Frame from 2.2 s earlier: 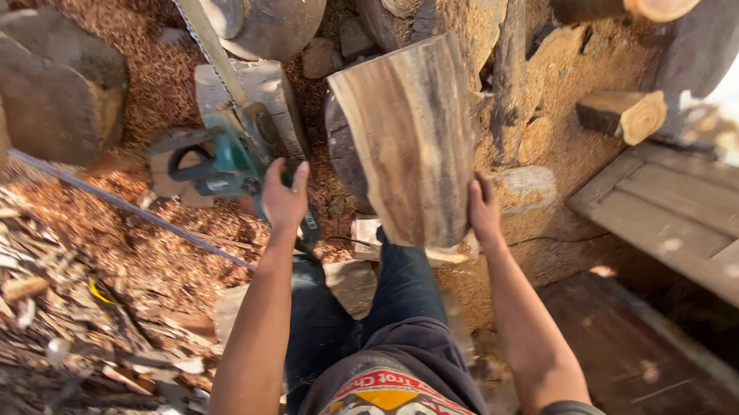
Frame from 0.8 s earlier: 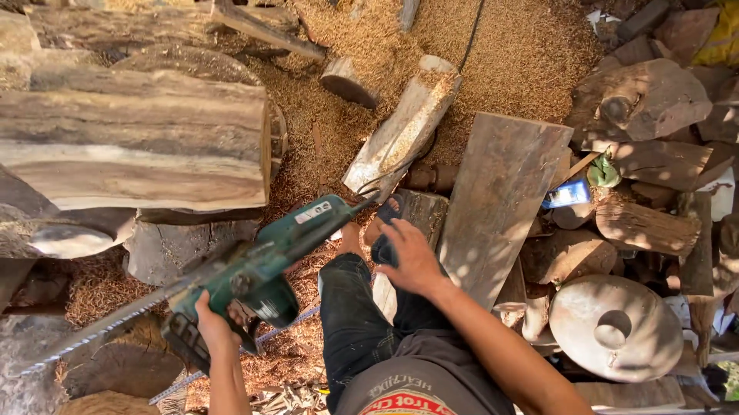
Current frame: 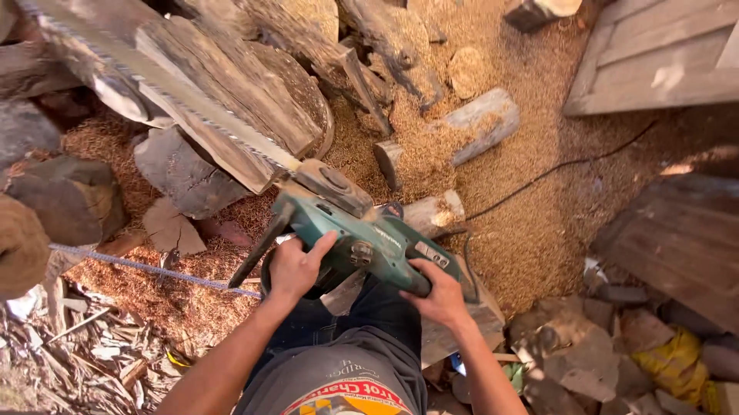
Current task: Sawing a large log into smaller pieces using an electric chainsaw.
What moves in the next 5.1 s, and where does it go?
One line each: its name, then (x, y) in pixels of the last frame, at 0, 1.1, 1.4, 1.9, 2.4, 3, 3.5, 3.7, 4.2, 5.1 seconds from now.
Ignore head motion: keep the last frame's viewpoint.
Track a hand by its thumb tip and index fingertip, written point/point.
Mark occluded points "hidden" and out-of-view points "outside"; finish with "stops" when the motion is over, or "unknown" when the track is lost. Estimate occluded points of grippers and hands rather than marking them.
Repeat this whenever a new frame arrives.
green electric chainsaw: (329, 219) (312, 210) (316, 206) (319, 203) (317, 202) (321, 204) stops
left hand: (334, 237)/(324, 246) (315, 210)/(289, 239) (324, 207)/(297, 236) (328, 204)/(304, 225) (323, 202)/(304, 223) (312, 229)/(304, 227) (311, 229)/(303, 230) (311, 230)/(304, 231) (310, 232)/(306, 230) (332, 214)/(306, 229)
right hand: (403, 294)/(410, 261) (354, 277)/(367, 259) (356, 276)/(368, 258) (367, 271)/(373, 260) (371, 270)/(373, 262) (370, 275)/(373, 264) (371, 276)/(373, 267) (372, 275)/(373, 265) (370, 272)/(371, 264) (370, 279)/(373, 268)

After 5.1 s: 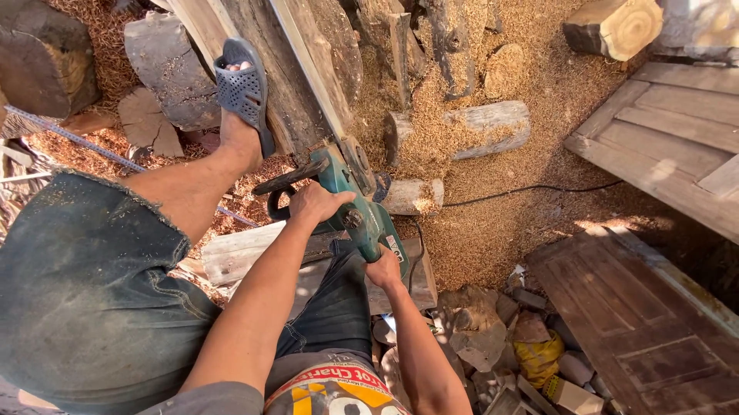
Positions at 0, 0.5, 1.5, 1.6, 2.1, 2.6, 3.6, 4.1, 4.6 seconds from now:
left hand: (355, 199)/(320, 200) (351, 198)/(319, 199) (350, 194)/(320, 195) stops

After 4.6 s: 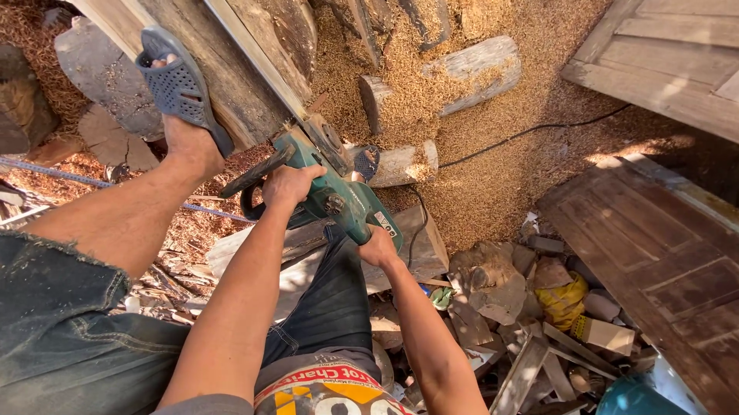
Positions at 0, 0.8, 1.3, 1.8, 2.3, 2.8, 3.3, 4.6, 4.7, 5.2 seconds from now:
left hand: (324, 170)/(303, 189) (321, 169)/(302, 185) (319, 170)/(301, 186) (322, 166)/(304, 185) (326, 171)/(307, 189) (325, 170)/(305, 181) (324, 173)/(293, 174) (325, 165)/(300, 176) (326, 165)/(300, 177) (330, 170)/(313, 180)
right hand: (359, 247)/(360, 236) (359, 242)/(359, 233) (355, 247)/(354, 235) (357, 241)/(357, 232) (361, 236)/(356, 222) (353, 236)/(355, 222) (344, 237)/(356, 218) (346, 241)/(355, 229) (345, 240)/(356, 226) (348, 243)/(359, 223)

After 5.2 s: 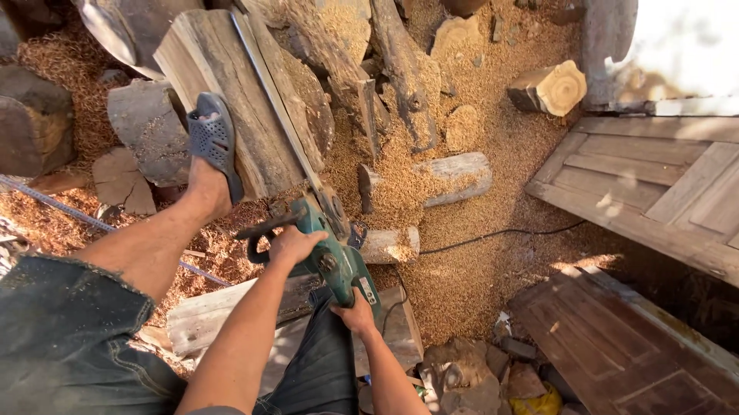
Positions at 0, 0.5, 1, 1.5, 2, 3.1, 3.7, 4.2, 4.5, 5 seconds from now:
green electric chainsaw: (322, 233) (317, 239) (307, 228) (307, 225) (307, 225) (305, 224) (307, 226) (312, 232) stops
left hand: (326, 235)/(309, 243) (319, 238)/(299, 254) (308, 219)/(283, 229) (309, 218)/(285, 225) (308, 219)/(283, 226) (304, 217)/(278, 221) (308, 221)/(283, 229) (316, 229)/(288, 237) stops
right hand: (331, 308)/(344, 290) (327, 330)/(339, 317) (321, 319)/(330, 310) (324, 320)/(331, 308) (324, 320)/(331, 308) (319, 323)/(327, 310) (325, 320)/(332, 307) (335, 313)/(338, 302) stops

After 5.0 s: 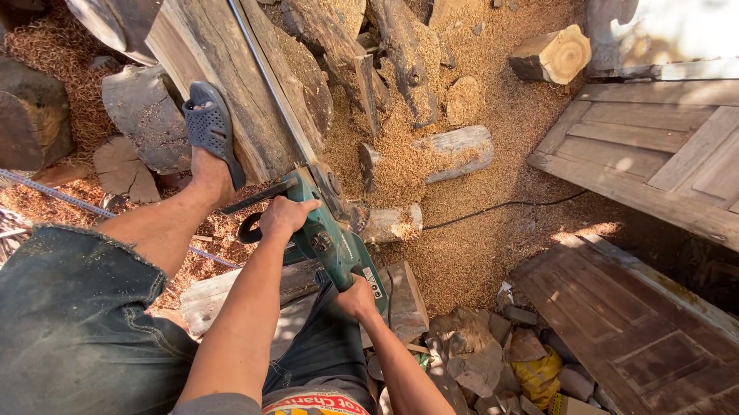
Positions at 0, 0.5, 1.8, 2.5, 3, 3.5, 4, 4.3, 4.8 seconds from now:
left hand: (320, 205)/(293, 214) (320, 206)/(291, 212) (321, 204)/(291, 210) (322, 202)/(290, 212) (321, 205)/(290, 202) (315, 203)/(287, 205) (316, 201)/(281, 197) (316, 202)/(287, 210) (320, 208)/(288, 211)
right hand: (341, 293)/(341, 281) (340, 294)/(341, 283) (338, 294)/(339, 284) (339, 284)/(339, 275) (341, 278)/(340, 266) (339, 282)/(337, 274) (328, 277)/(332, 270) (330, 279)/(333, 266) (337, 277)/(341, 251)

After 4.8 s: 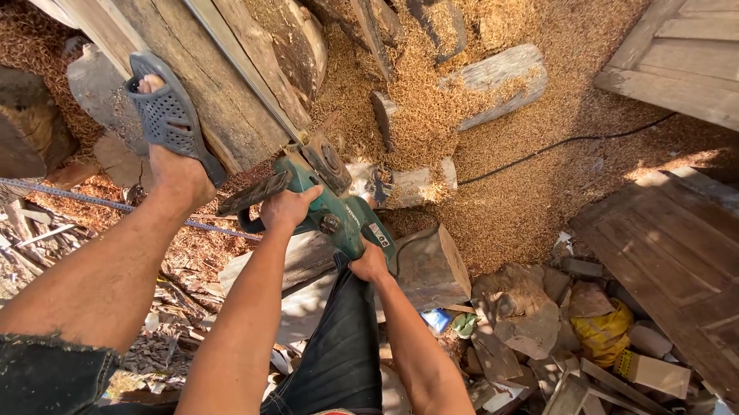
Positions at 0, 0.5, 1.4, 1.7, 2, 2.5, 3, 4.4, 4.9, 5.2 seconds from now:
left hand: (323, 191)/(291, 195) (325, 193)/(300, 195) (328, 196)/(297, 190) (322, 192)/(305, 195) (320, 192)/(297, 199) (318, 189)/(300, 199) (318, 188)/(300, 197) (324, 187)/(307, 194) (320, 187)/(303, 185) (318, 188)/(299, 190)
right hand: (354, 260)/(355, 230) (354, 261)/(356, 225) (351, 254)/(361, 216) (342, 260)/(356, 227) (342, 262)/(357, 230) (342, 263)/(351, 247) (344, 263)/(351, 249) (348, 254)/(363, 221) (346, 259)/(358, 226) (347, 260)/(356, 227)

